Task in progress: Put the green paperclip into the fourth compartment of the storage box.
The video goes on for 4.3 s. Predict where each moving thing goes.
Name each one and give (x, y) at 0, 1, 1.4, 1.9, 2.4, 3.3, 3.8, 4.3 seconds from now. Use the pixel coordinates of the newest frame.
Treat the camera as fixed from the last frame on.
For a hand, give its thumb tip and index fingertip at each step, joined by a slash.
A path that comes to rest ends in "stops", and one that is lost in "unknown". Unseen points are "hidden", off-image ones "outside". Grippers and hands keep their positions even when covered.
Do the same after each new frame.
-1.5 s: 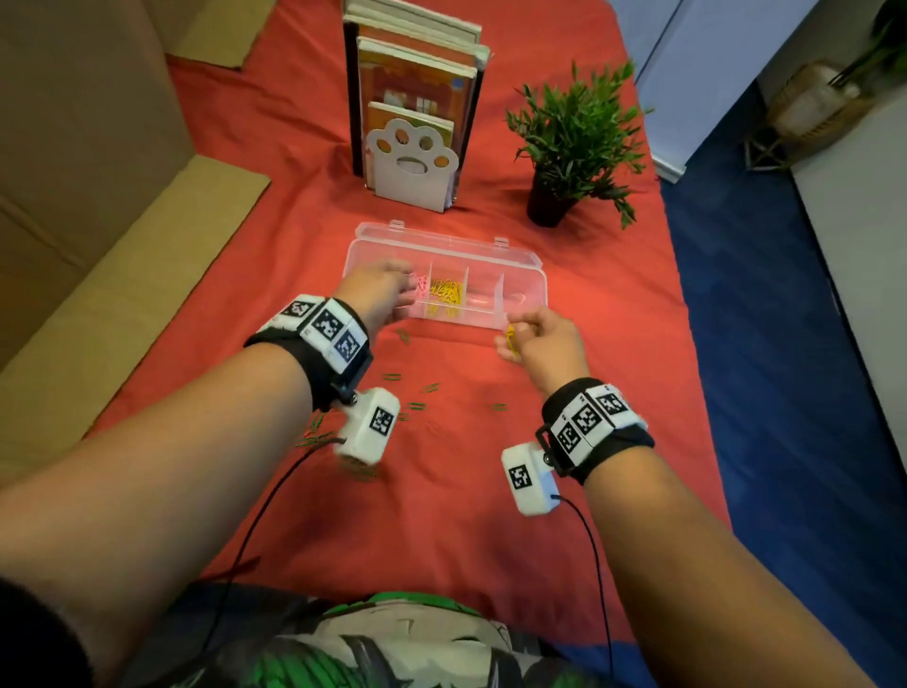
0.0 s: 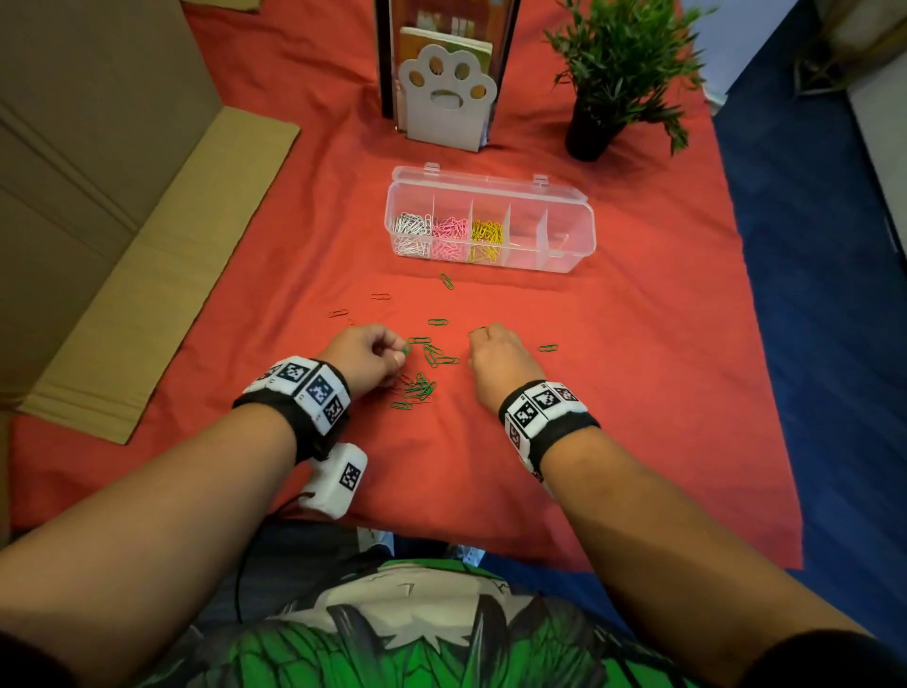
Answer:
left hand: (398, 358)/(405, 354) (428, 358)/(423, 349) (421, 329)/(423, 322) (422, 313)/(420, 326) (420, 329)/(410, 326) (324, 306)/(335, 294) (348, 353)/(324, 352) (353, 321)/(349, 327)
right hand: (486, 360)/(477, 344) (463, 363)/(459, 353) (509, 334)/(498, 319) (486, 326)/(482, 326) (469, 324)/(464, 332) (436, 318)/(435, 316) (456, 279)/(449, 288) (436, 297)/(435, 302)

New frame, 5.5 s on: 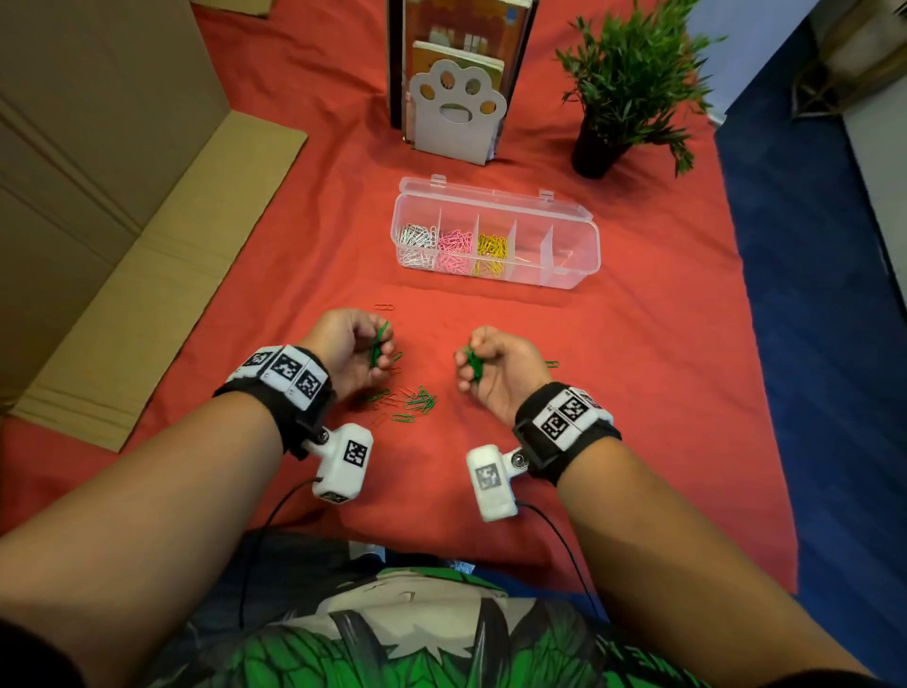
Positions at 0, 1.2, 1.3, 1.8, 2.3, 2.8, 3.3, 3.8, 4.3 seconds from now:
bunch of green paperclips: (378, 345) hidden hidden hidden (509, 258) (528, 253) stops
bunch of green paperclips: (475, 365) (551, 371) (557, 371) (574, 385) (591, 400) (605, 351) hidden hidden hidden
left hand: (375, 340)/(387, 338) (407, 343)/(404, 355) (414, 341)/(418, 350) (443, 357)/(450, 361) (541, 249)/(546, 249) (496, 265)/(511, 253) (370, 367)/(383, 358) (389, 408)/(384, 374) (424, 367)/(428, 357)
right hand: (472, 358)/(476, 344) (546, 366)/(543, 369) (556, 372)/(556, 369) (563, 392)/(582, 399) (579, 381)/(577, 386) (600, 333)/(591, 323) (534, 232)/(518, 216) (414, 406)/(413, 385) (504, 364)/(505, 362)

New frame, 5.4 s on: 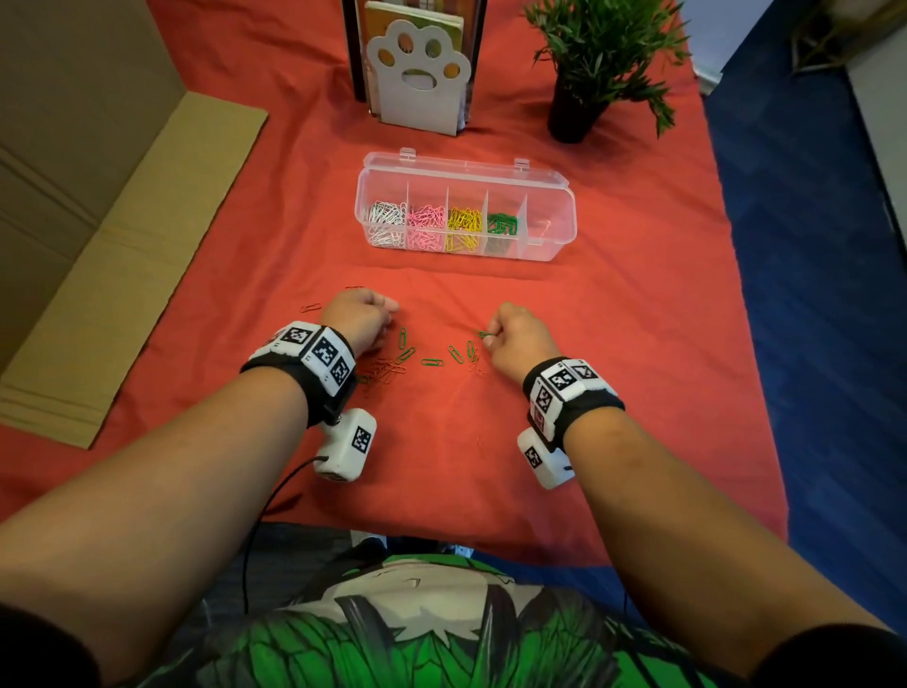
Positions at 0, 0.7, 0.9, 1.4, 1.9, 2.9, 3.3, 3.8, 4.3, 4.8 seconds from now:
small bunch of green paperclips: hidden hidden hidden hidden (386, 341) (385, 308) (377, 322) (367, 340) hidden hidden
small bunch of green paperclips: (485, 335) hidden hidden hidden hidden (518, 337) (517, 368) hidden hidden hidden
left hand: (386, 316)/(400, 307) (401, 332)/(406, 326) (402, 333)/(401, 326) (398, 333)/(393, 324) (391, 327)/(403, 324) (391, 297)/(402, 283) (441, 357)/(429, 350) (363, 336)/(375, 334) (356, 381)/(356, 371) (343, 349)/(356, 345)
right hand: (490, 337)/(489, 331) (465, 343)/(480, 329) (470, 336)/(476, 326) (471, 329)/(472, 334) (462, 353)/(463, 338) (512, 326)/(505, 313) (506, 345)/(491, 340) (438, 369)/(419, 365) (424, 346)/(411, 346) (406, 340)/(401, 329)

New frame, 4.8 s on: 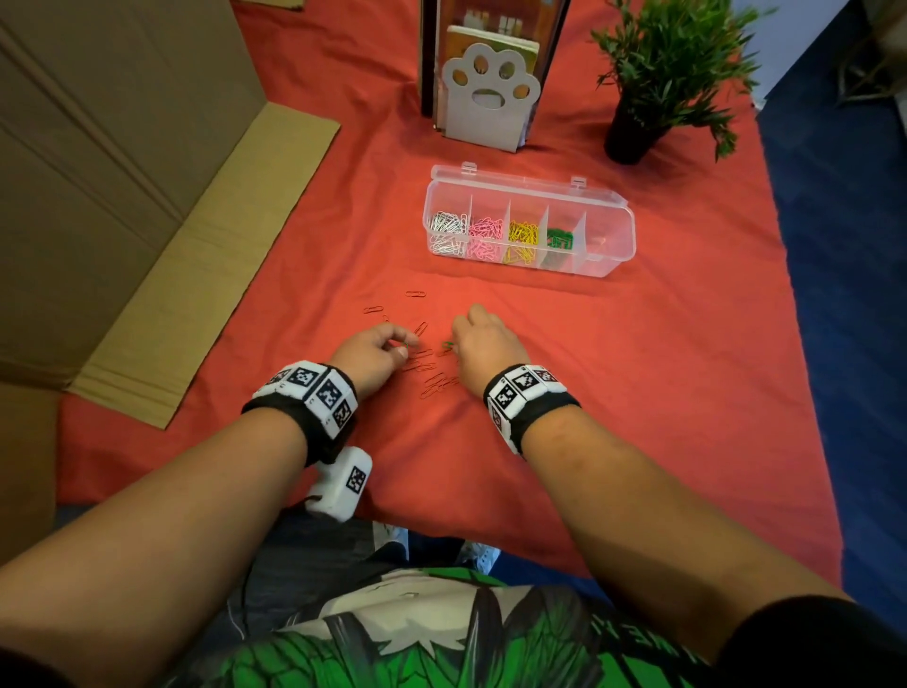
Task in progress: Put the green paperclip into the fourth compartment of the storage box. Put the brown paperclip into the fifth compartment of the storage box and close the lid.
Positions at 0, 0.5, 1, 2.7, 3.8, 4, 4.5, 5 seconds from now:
left hand: (405, 351)/(418, 348) (465, 345)/(472, 347) (474, 328)/(483, 326) (505, 256)/(507, 245) (378, 364)/(362, 348) (379, 363)/(381, 355) (376, 328)/(395, 313) (419, 368)/(414, 358)
right hand: (464, 345)/(459, 334) (505, 348)/(506, 336) (549, 356)/(544, 338) (608, 254)/(617, 262) (510, 359)/(504, 346) (521, 363)/(505, 352) (453, 373)/(447, 366) (496, 366)/(499, 358)

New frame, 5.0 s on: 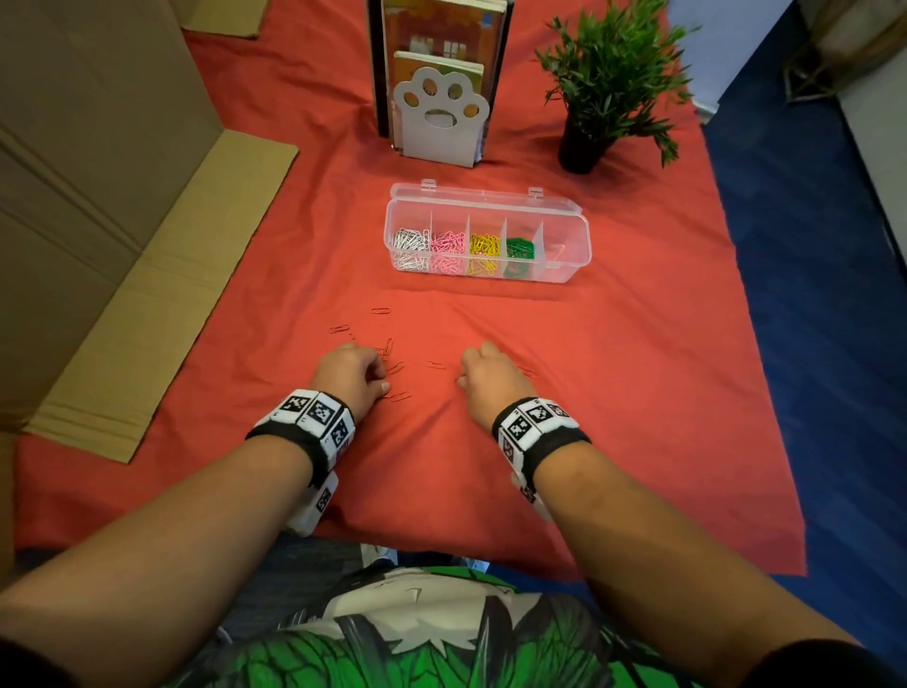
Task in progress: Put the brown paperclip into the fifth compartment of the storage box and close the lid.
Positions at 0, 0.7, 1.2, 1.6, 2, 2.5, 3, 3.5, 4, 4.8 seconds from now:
left hand: (386, 383)/(380, 374) (388, 354)/(410, 344) (403, 386)/(400, 374) (400, 368)/(407, 368) (436, 348)/(433, 356) (433, 358)/(433, 357) (375, 323)/(383, 332) (372, 391)/(361, 385) (371, 352)/(371, 357) (350, 340)/(356, 317)
right hand: (463, 377)/(466, 369) (518, 352)/(515, 365) (481, 398)/(486, 379) (508, 376)/(496, 370) (532, 370)/(524, 373) (522, 382)/(523, 370) (507, 394)/(506, 378) (519, 395)/(505, 402) (511, 451)/(512, 446) (408, 351)/(402, 342)

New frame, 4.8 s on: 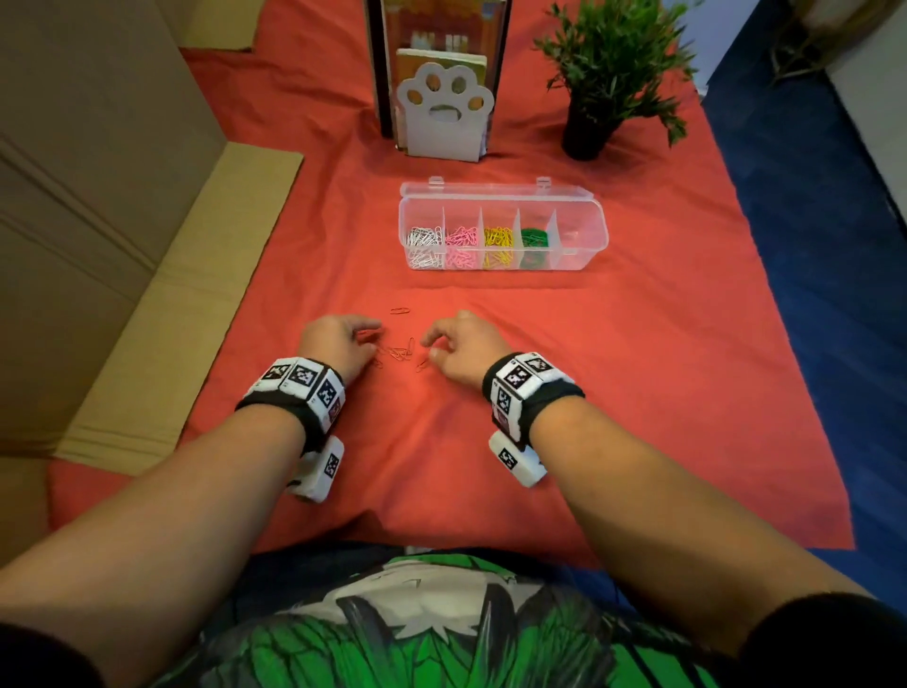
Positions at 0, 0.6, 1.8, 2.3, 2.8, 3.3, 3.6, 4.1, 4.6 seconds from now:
left hand: (373, 341)/(376, 318) (370, 331)/(373, 333) (381, 371)/(375, 377) (354, 346)/(356, 347) (347, 316)/(356, 313) (360, 316)/(369, 333) (368, 288)/(376, 302) (404, 305)/(395, 311) (430, 300)/(447, 288)
right hand: (432, 347)/(425, 340) (438, 349)/(433, 350) (449, 317)/(435, 308) (404, 329)/(399, 332) (403, 340)/(401, 334) (410, 338)/(413, 342) (422, 347)/(416, 333) (513, 298)/(513, 301) (593, 243)/(592, 256)

